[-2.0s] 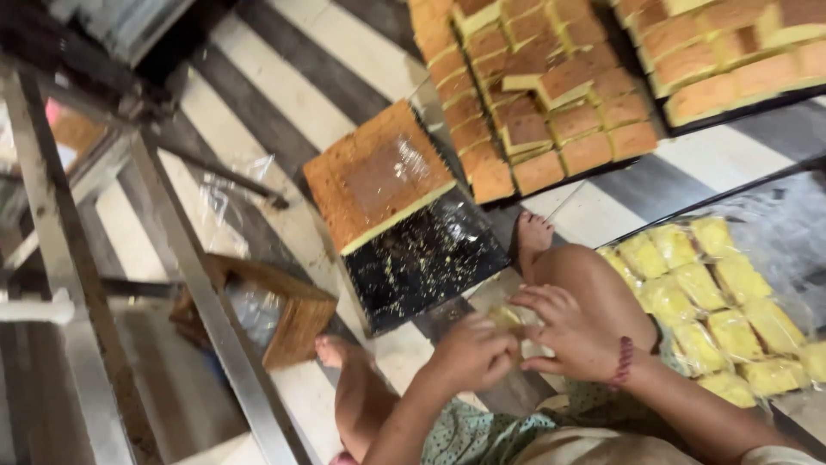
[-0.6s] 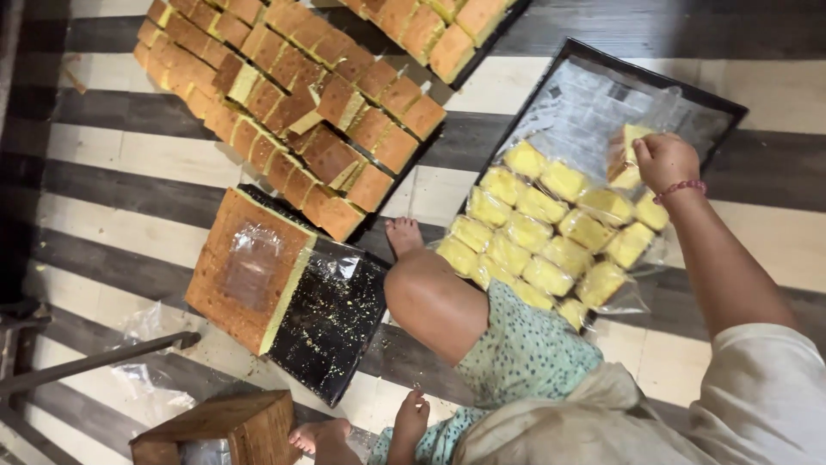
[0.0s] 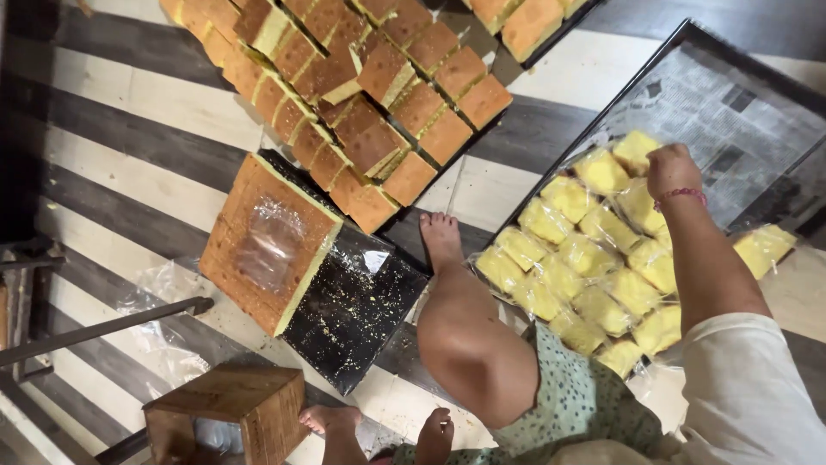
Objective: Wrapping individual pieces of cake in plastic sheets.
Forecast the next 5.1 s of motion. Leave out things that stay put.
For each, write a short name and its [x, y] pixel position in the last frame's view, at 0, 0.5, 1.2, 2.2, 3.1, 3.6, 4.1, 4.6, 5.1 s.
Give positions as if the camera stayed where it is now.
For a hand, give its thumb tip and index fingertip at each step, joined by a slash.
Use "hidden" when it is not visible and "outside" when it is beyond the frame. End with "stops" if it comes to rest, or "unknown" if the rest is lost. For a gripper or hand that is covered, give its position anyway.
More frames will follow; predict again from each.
plastic-wrapped yellow cake piece: [638, 151] [623, 134] [623, 134] hidden hidden hidden hidden hidden hidden
clear plastic bag: [365, 264] [365, 264] [365, 264] [365, 264] [388, 268] [318, 356] [279, 372] [283, 346] [278, 367]
left hand: [448, 411]/[444, 402] [454, 398]/[450, 391] [458, 399]/[452, 388] [316, 403]/[309, 391] [330, 390]/[325, 377] [331, 369]/[307, 356] [290, 378]/[288, 371] [274, 382]/[254, 389] [297, 375]/[291, 367]
right hand: [655, 156]/[648, 155] [659, 162]/[679, 141] [619, 178]/[660, 151] [326, 323]/[315, 313] [423, 295]/[407, 272] [328, 345]/[330, 342] [274, 363]/[271, 343] [285, 308]/[296, 307] [293, 351]/[285, 328]

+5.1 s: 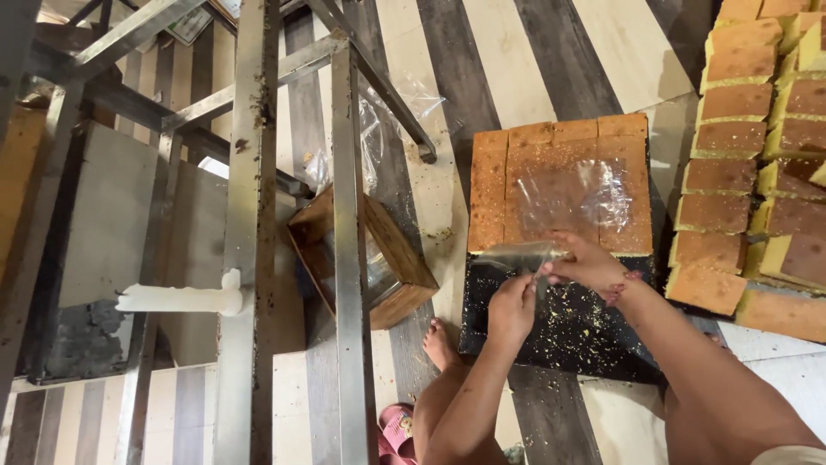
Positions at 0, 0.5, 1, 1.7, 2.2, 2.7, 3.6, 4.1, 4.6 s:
clear plastic bag: [521, 261] [526, 311] [496, 289] [522, 298] [514, 269] [525, 285] [532, 260] [471, 282] [434, 273]
square brown-topped cake piece: [626, 239] [626, 239] [626, 239] [626, 239] [626, 239] [626, 239] [626, 239] [626, 239] [586, 241]
left hand: [533, 287]/[532, 275] [517, 281]/[520, 287] [527, 295]/[513, 299] [512, 288]/[502, 289] [493, 270]/[497, 265] [490, 265]/[493, 279] [537, 283]/[552, 287] [446, 268]/[459, 260] [418, 269]/[429, 261]
right hand: [547, 267]/[545, 236] [554, 262]/[551, 263] [522, 299]/[529, 296] [551, 280]/[556, 280] [555, 270]/[552, 262] [554, 247]/[556, 243] [534, 263]/[529, 256] [573, 222]/[572, 226] [598, 257]/[609, 232]

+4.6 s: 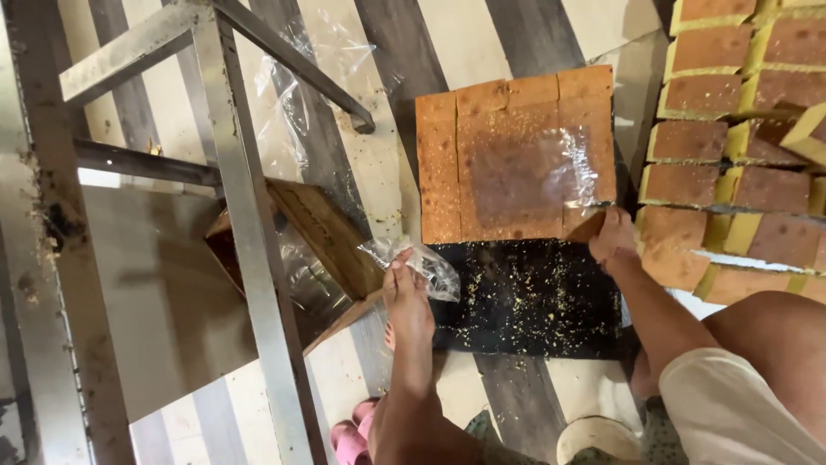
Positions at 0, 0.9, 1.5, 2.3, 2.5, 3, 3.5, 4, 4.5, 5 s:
clear plastic bag: [416, 267] [418, 275] [493, 292] [498, 290] [511, 293] [527, 269] [540, 279] [544, 279] [525, 295] [565, 305]
square brown-topped cake piece: [587, 223] [565, 255] [542, 353] [547, 366] [554, 360] [561, 337] [579, 330] [582, 323] [572, 334] [589, 317]
left hand: [397, 263]/[409, 252] [411, 257]/[424, 250] [507, 270]/[511, 269] [528, 322]/[520, 309] [531, 331]/[519, 321] [532, 338]/[523, 332] [547, 350]/[544, 344] [541, 346]/[539, 344] [561, 362]/[562, 360] [571, 376]/[574, 376]
right hand: [596, 234]/[609, 206] [550, 265]/[581, 251] [556, 358]/[545, 296] [543, 349]/[543, 290] [545, 342]/[549, 288] [566, 313]/[566, 276] [601, 300]/[575, 285] [610, 300]/[581, 287] [579, 328]/[582, 282] [600, 312]/[604, 273]

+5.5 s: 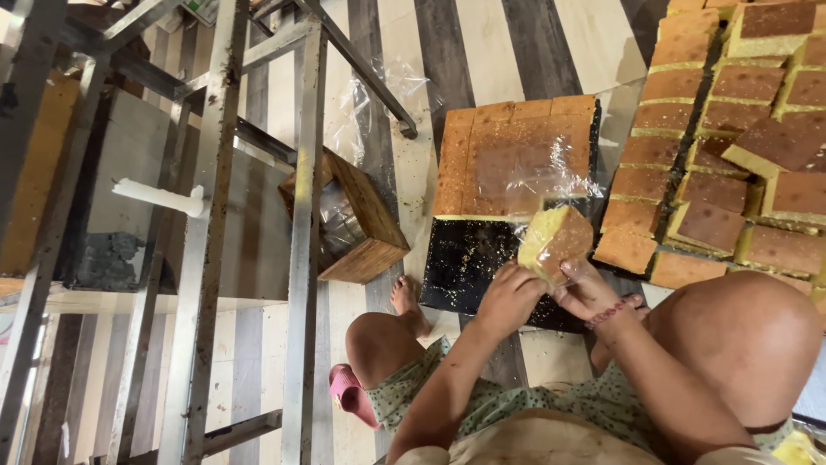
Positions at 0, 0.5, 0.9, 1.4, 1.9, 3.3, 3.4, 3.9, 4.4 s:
clear plastic bag: [552, 230] [553, 224] [544, 222] [523, 255] [531, 248] stops
square brown-topped cake piece: [556, 243] [559, 228] [546, 227] [525, 251] stops
clear plastic bag: hidden hidden hidden hidden hidden [549, 247] [549, 270] [531, 286] [535, 288]
left hand: [539, 292]/[545, 287] [562, 304]/[567, 296] [565, 308]/[568, 300] [527, 304]/[524, 297] [525, 291]/[518, 283] [523, 276]/[521, 275] [523, 277]/[519, 279] [522, 281]/[522, 273] [526, 281]/[526, 279]
right hand: [568, 260]/[551, 250] [573, 242]/[559, 236] [562, 237]/[546, 229] [511, 260]/[541, 237] [538, 219]/[546, 209] [588, 215]/[580, 212] [547, 254]/[551, 254] [541, 268]/[536, 273] [538, 273]/[534, 276]

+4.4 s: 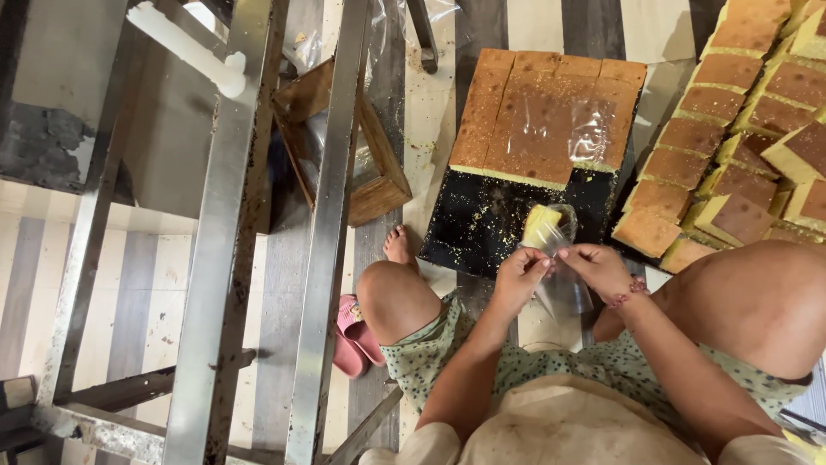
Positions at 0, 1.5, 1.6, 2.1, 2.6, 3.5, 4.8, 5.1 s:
clear plastic bag: [558, 269] [494, 258] [491, 255] [469, 236] [498, 255] [511, 252] [531, 256] [511, 272]
clear plastic bag: hidden [569, 242] [565, 240] [509, 228] [489, 256] [455, 304] stops
left hand: [549, 261]/[548, 259] [487, 239]/[481, 244] [482, 240]/[479, 245] [466, 242]/[462, 244] [493, 247]/[492, 243] [512, 266]/[503, 266] [510, 247]/[519, 251] [554, 267]/[560, 276]
right hand: [562, 253]/[555, 256] [605, 221]/[598, 221] [595, 218]/[588, 219] [529, 202]/[523, 202] [574, 240]/[573, 238] [543, 259]/[550, 253] [582, 243]/[582, 243] [559, 289]/[533, 253]

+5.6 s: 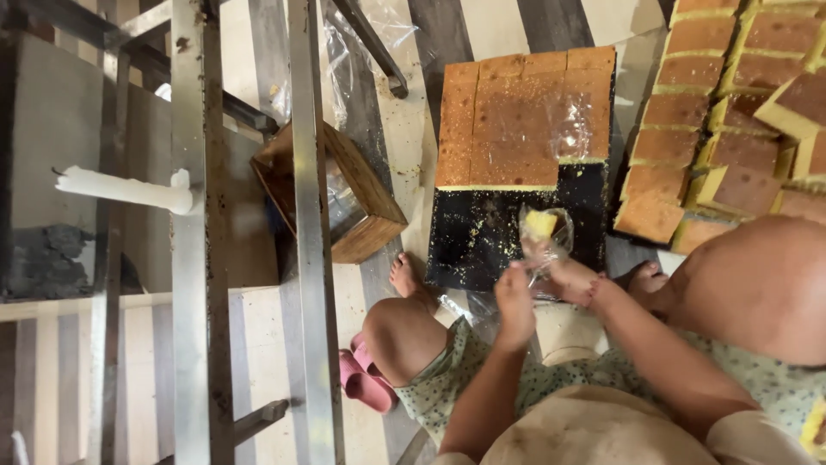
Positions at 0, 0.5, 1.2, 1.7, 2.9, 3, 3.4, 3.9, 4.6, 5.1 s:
clear plastic bag: [532, 265] [526, 266] [522, 266] [519, 260] [515, 268] [520, 265] [484, 254] [495, 259] [503, 247] [516, 239]
square brown-topped cake piece: [583, 145] [583, 145] [569, 133] [574, 150] [523, 294] [529, 295] [543, 281] [529, 322] [528, 300] [531, 287]
left hand: [521, 268]/[538, 272] [495, 265]/[512, 266] [499, 269]/[515, 272] [498, 263]/[513, 264] [540, 293]/[534, 271] [543, 297]/[539, 276] [495, 269]/[488, 258] [498, 269]/[493, 245] [513, 279]/[507, 274] [509, 279]/[501, 274]
right hand: [530, 255]/[525, 247] [589, 192]/[586, 181] [571, 180]/[586, 138] [572, 191]/[600, 163] [542, 316]/[558, 247] [544, 318]/[550, 249] [554, 285]/[580, 219] [545, 313]/[544, 247] [532, 311]/[539, 260] [534, 280]/[551, 248]

